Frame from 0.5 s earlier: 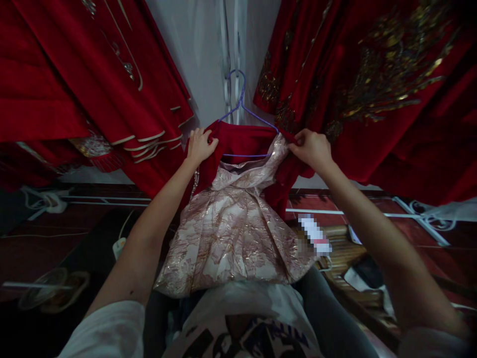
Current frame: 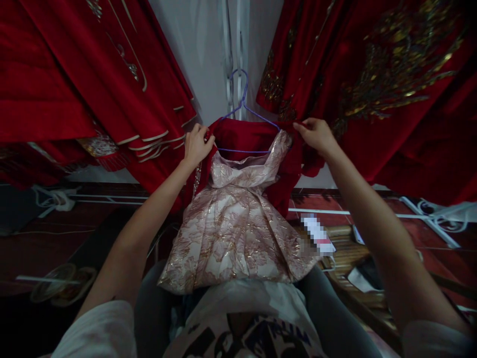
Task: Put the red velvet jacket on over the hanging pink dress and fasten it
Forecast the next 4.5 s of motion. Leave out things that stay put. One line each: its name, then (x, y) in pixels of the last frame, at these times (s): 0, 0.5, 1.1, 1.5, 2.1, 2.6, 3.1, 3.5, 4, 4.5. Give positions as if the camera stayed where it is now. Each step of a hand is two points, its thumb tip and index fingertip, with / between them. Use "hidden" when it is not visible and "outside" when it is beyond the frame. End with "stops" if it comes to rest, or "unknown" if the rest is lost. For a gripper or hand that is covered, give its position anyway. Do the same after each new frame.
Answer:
red velvet jacket: (244, 140) (240, 144) (240, 146) (239, 147) (240, 148) (240, 146) (240, 147) (239, 146) (237, 154) (237, 154)
left hand: (215, 135)/(212, 133) (241, 157)/(241, 151) (238, 160)/(236, 159) (239, 161)/(239, 158) (240, 161)/(241, 160) (239, 178)/(242, 158) (212, 183)/(214, 173) (208, 176)/(204, 178) (246, 192)/(244, 192) (225, 179)/(226, 178)
right hand: (294, 121)/(295, 128) (238, 139)/(240, 144) (241, 159)/(241, 154) (242, 156)/(240, 151) (241, 158)/(240, 149) (252, 175)/(248, 155) (263, 174)/(263, 171) (268, 160)/(269, 164) (243, 146)/(247, 154) (231, 167)/(235, 163)

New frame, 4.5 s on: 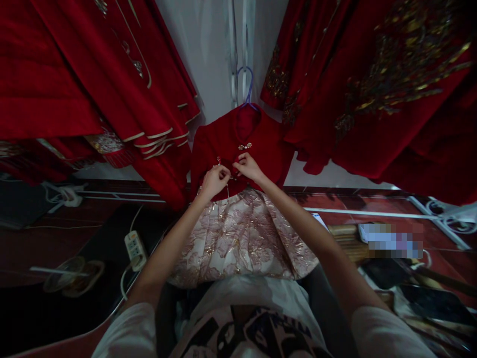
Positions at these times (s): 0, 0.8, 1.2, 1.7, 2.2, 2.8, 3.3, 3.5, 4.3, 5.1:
left hand: (229, 177)/(230, 175) (224, 167)/(221, 162) (223, 165)/(221, 161) (224, 168)/(221, 162) (232, 180)/(236, 176) (254, 182)/(251, 174) (244, 175)/(241, 178) (241, 173)/(236, 177) (234, 181)/(238, 179) (231, 181)/(230, 178)
right hand: (234, 165)/(239, 160) (227, 164)/(231, 158) (226, 163)/(226, 160) (229, 162)/(228, 159) (251, 178)/(248, 176) (258, 172)/(253, 172) (253, 179)/(253, 159) (258, 173)/(256, 158) (243, 177)/(247, 175) (237, 178)/(237, 176)

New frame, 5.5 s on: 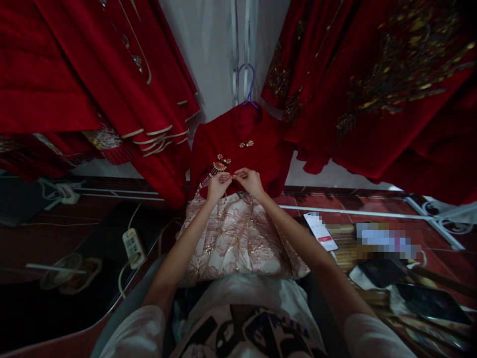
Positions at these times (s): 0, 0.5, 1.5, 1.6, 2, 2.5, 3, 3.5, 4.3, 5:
left hand: (232, 179)/(230, 176) (231, 181)/(231, 178) (232, 180)/(231, 179) (232, 180)/(231, 180) (229, 170)/(227, 169) (226, 159)/(226, 160) (242, 150)/(242, 145) (250, 150)/(250, 144) (244, 148)/(254, 146) (248, 146)/(251, 145)
right hand: (235, 176)/(235, 174) (235, 176)/(234, 175) (237, 181)/(237, 177) (237, 181)/(237, 177) (239, 181)/(238, 178) (241, 183)/(239, 180) (249, 187)/(246, 184) (258, 190)/(253, 186) (252, 188)/(249, 184) (251, 188)/(249, 185)

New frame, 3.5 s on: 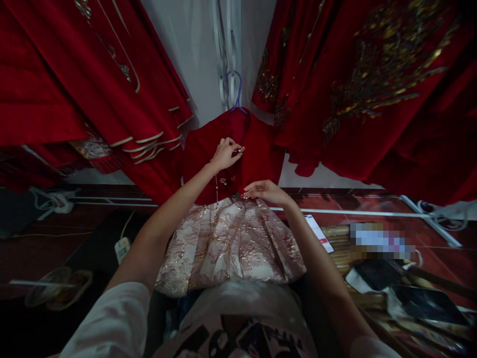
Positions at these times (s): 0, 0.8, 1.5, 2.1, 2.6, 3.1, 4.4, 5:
red velvet jacket: (236, 157) (235, 159) (234, 160) (231, 161) (230, 137) (187, 177) stops
pink brocade dress: (231, 234) (231, 234) (231, 234) (231, 234) (231, 234) (232, 221) (237, 225) (236, 227)
left hand: (241, 155)/(241, 149) (234, 153)/(244, 151) (237, 151)/(241, 150) (211, 142)/(206, 125) (181, 132)/(180, 130) unknown
right hand: (247, 195)/(244, 192) (242, 193)/(240, 190) (241, 194)/(239, 191) (235, 135)/(247, 133) (274, 124)/(277, 129) (276, 130)/(275, 138) (297, 146)/(295, 148) (303, 147)/(299, 149)

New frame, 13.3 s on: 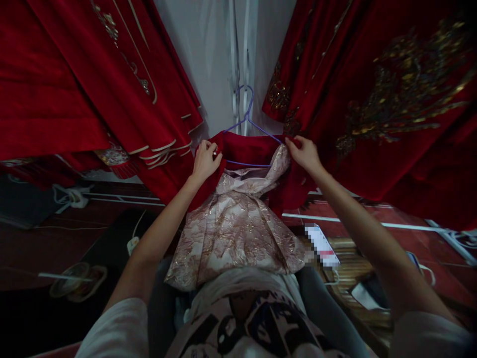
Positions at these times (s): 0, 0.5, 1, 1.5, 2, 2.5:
red velvet jacket: (248, 153) (245, 166) (244, 167) stops
left hand: (221, 154)/(220, 153) (240, 171)/(239, 165) (239, 171)/(238, 169) (238, 167)/(238, 165) (242, 169)/(241, 167) (242, 169)/(243, 169)
right hand: (285, 140)/(289, 148) (242, 161)/(246, 163) (246, 168)/(249, 166) stops

